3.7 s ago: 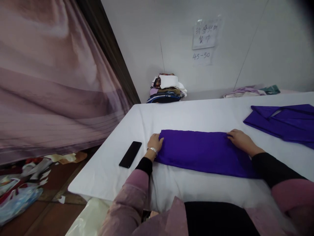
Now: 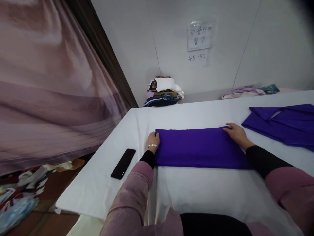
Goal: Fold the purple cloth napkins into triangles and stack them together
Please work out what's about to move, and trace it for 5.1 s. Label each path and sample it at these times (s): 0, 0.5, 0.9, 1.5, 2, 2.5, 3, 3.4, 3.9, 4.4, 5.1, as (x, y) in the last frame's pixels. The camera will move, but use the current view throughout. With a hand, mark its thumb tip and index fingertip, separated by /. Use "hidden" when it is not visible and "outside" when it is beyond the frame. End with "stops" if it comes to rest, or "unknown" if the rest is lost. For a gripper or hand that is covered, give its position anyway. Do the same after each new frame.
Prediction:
left hand: (157, 133)/(158, 135) (158, 133)/(157, 134) (181, 150)/(178, 141) (189, 159)/(185, 147) (183, 158)/(178, 147) (162, 142)/(155, 138) (171, 140)/(165, 134) (172, 139)/(166, 133) (174, 140)/(169, 133) (180, 150)/(176, 142) (179, 136)/(177, 131)
right hand: (224, 128)/(225, 125) (223, 128)/(225, 124) (196, 152)/(193, 142) (236, 162)/(235, 149) (201, 168)/(198, 153) (210, 160)/(208, 146) (180, 148)/(181, 138) (210, 135)/(212, 128) (186, 164)/(184, 149) (228, 159)/(228, 147) (179, 141)/(179, 133)

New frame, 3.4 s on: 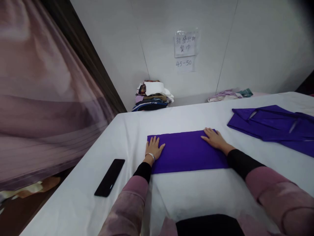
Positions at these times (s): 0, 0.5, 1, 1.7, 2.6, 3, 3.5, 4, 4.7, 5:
purple cloth napkin: (184, 151) (184, 151) (184, 151) (184, 151) (184, 151) (191, 154) (199, 154) (209, 147) stops
left hand: (164, 144)/(158, 138) (167, 145)/(161, 138) (173, 155)/(169, 147) (172, 141)/(169, 135) (167, 161)/(162, 151) (150, 162)/(144, 155) (158, 146)/(155, 144) (229, 155)/(222, 146) (199, 167)/(204, 162) (198, 168)/(202, 163)
right hand: (201, 137)/(203, 130) (180, 169)/(177, 154) (219, 159)/(218, 148) (171, 146)/(172, 137) (204, 167)/(201, 153) (219, 167)/(216, 152) (208, 171)/(203, 156) (226, 148)/(217, 149) (228, 155)/(223, 142) (226, 152)/(227, 140)

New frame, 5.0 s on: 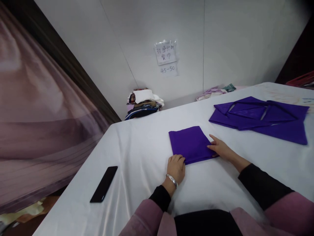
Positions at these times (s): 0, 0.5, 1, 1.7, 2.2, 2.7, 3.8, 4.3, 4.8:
left hand: (183, 164)/(186, 159) (180, 165)/(182, 164) (180, 145)/(177, 139) (177, 138)/(175, 133) (192, 168)/(187, 153) (189, 161)/(185, 150) (173, 132)/(168, 129) (184, 168)/(179, 155) (190, 177)/(182, 159)
right hand: (207, 146)/(209, 135) (210, 155)/(206, 145) (199, 170)/(192, 156) (175, 184)/(169, 163) (193, 175)/(189, 157) (204, 167)/(200, 149) unknown

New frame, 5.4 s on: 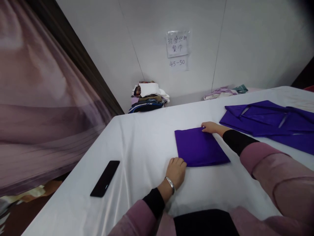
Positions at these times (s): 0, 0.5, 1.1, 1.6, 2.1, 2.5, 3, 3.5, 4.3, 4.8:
purple cloth napkin: (199, 147) (182, 153) (188, 167) (185, 160) (182, 157) (181, 157) (181, 157) (181, 158) (181, 154) (181, 154)
left hand: (182, 167)/(185, 166) (165, 156)/(167, 152) (202, 194)/(203, 179) (194, 176)/(197, 175) (172, 172)/(167, 159) (166, 181)/(163, 167) (163, 182)/(162, 171) (160, 181)/(161, 173) (189, 161)/(181, 149) (189, 161)/(181, 149)
right hand: (203, 131)/(201, 129) (203, 157)/(204, 156) (206, 182)/(207, 185) (199, 165)/(191, 151) (185, 147)/(183, 141) (185, 146)/(181, 140) (184, 145)/(181, 141) (183, 145)/(181, 140) (182, 145)/(179, 139) (191, 141)/(190, 133)

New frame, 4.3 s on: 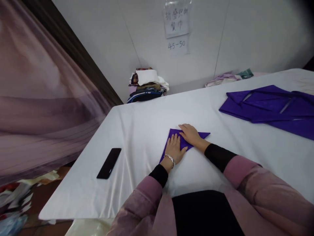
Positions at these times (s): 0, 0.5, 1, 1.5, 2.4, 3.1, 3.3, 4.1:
purple cloth napkin: (179, 140) (179, 140) (179, 140) (179, 140) (181, 146) (184, 154) (185, 155) (185, 146)
left hand: (187, 147)/(179, 137) (186, 147)/(179, 137) (186, 148)/(180, 137) (173, 153)/(168, 143) (172, 173)/(177, 168) (181, 150)/(181, 140) (180, 150)/(180, 141) (173, 144)/(177, 142)
right hand: (180, 133)/(178, 127) (189, 129)/(188, 122) (183, 140)/(179, 129) (179, 152)/(174, 139) (186, 155)/(177, 143) (184, 161)/(177, 148) (187, 166)/(179, 154) (186, 165)/(180, 162)

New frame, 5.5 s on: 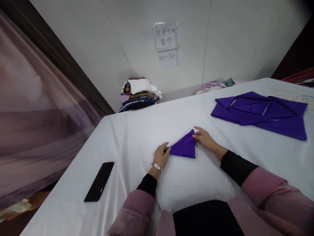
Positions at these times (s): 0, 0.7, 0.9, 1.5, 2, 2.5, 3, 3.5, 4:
left hand: (169, 149)/(169, 143) (169, 150)/(169, 144) (169, 150)/(169, 143) (169, 150)/(169, 144) (169, 150)/(169, 144) (186, 150)/(187, 140) (195, 156)/(191, 143) stops
right hand: (193, 136)/(192, 128) (190, 131)/(194, 133) (191, 132)/(194, 134) (194, 133)/(195, 136) (195, 133)/(194, 135) (194, 133)/(194, 133) (194, 131)/(194, 133) (193, 131)/(193, 132) (186, 139)/(183, 133)

